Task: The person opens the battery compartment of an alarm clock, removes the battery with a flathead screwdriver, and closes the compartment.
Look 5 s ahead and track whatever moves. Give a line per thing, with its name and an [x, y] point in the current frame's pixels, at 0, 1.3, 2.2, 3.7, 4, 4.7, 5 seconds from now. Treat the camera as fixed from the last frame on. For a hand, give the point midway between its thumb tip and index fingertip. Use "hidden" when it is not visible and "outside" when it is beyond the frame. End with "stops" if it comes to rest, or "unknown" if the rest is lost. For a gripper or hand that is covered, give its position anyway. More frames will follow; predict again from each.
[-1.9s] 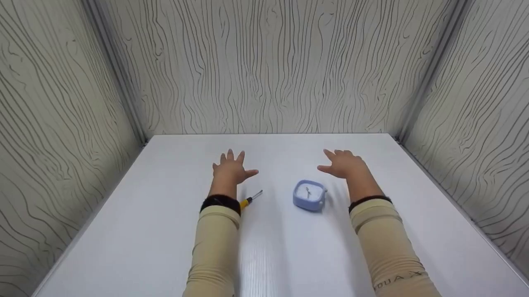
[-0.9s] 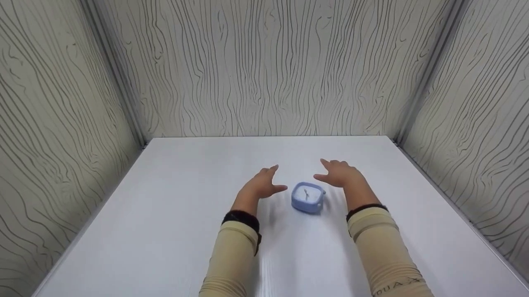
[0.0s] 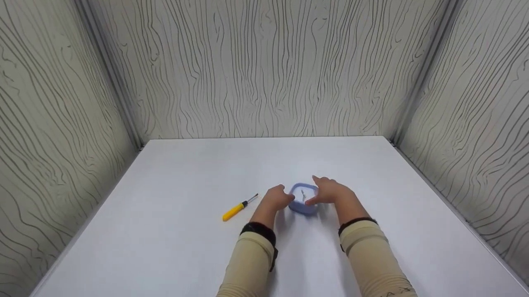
light blue alarm clock: [303, 199] [301, 197] [294, 187] [288, 192] [288, 191] [288, 184] [285, 185]
left hand: [294, 198] [300, 208] [298, 192] [286, 201] [283, 200] [283, 193] [286, 192]
right hand: [316, 196] [311, 201] [304, 194] [299, 199] [300, 198] [300, 192] [297, 192]

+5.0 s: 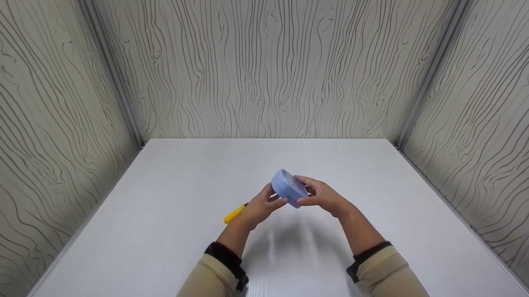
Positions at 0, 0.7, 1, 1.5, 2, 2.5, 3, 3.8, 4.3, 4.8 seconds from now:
light blue alarm clock: [289, 188] [285, 188] [284, 187] [285, 189] [285, 190] [286, 189] [286, 189] [284, 202] [283, 213] [284, 223]
light blue battery cover: hidden hidden hidden hidden hidden [283, 200] [286, 196] [284, 208] [284, 219] [284, 227]
left hand: [290, 195] [289, 194] [287, 191] [287, 194] [286, 191] [286, 192] [286, 198] [282, 210] [281, 219] [281, 226]
right hand: [301, 196] [296, 197] [294, 197] [291, 197] [293, 196] [299, 188] [306, 186] [299, 203] [299, 217] [300, 228]

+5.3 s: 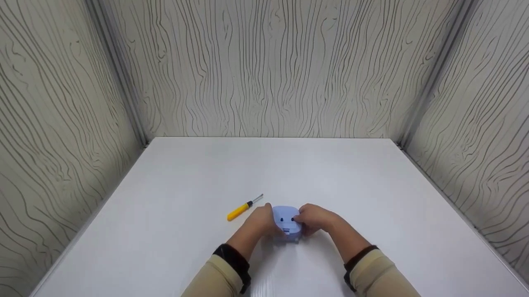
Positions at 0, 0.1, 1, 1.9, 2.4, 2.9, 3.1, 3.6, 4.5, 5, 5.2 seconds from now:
light blue battery cover: [286, 227] [286, 227] [286, 227] [283, 227] [283, 227] [283, 227] [283, 226] [284, 226] [284, 221] [284, 218] [284, 215]
right hand: [302, 228] [302, 228] [291, 217] [289, 228] [293, 232] [293, 232] [293, 232] [292, 232] [293, 229] [292, 223] [293, 221]

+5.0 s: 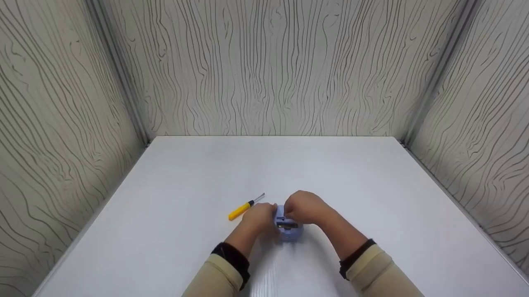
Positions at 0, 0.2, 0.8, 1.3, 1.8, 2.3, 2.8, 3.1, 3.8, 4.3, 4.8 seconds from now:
light blue battery cover: [285, 218] [286, 215] [302, 201] [307, 196] [308, 205] [306, 212] [305, 215] hidden hidden hidden hidden
right hand: [293, 223] [294, 221] [310, 209] [317, 204] [317, 211] [317, 217] [314, 219] [313, 220] [311, 219] [298, 224] [299, 226]

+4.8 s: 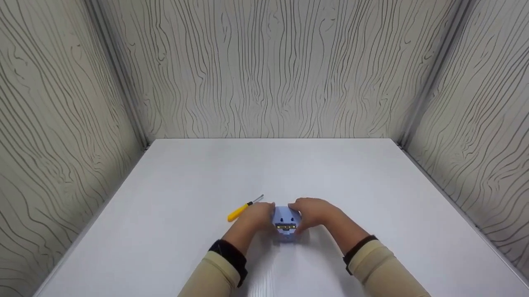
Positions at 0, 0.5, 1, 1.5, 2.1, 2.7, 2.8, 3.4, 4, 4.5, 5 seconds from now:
yellow-handled flathead screwdriver: [246, 207] [246, 207] [248, 206] [252, 208] [252, 204] [267, 190] [271, 189] [283, 187] [285, 190] [293, 189] [296, 189]
right hand: [297, 227] [297, 225] [299, 221] [300, 220] [300, 217] [293, 210] [291, 210] [287, 207] [288, 208] [299, 206] [305, 202]

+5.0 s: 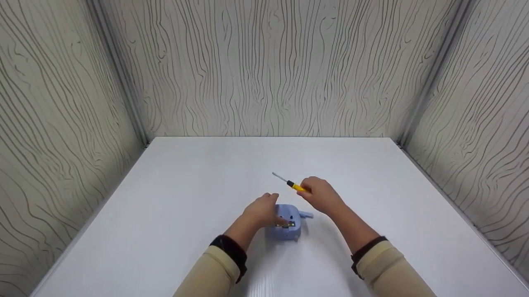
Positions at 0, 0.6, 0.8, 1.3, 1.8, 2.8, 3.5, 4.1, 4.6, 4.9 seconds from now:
yellow-handled flathead screwdriver: [295, 186] [299, 188] [300, 189] [305, 198] [307, 204] [305, 207] [312, 210] [318, 213] [320, 221] [320, 222]
left hand: [290, 216] [287, 224] stops
right hand: [305, 200] [308, 198] [309, 198] [313, 204] [314, 210] [310, 215] [321, 216] [329, 220] [331, 229] [329, 230]

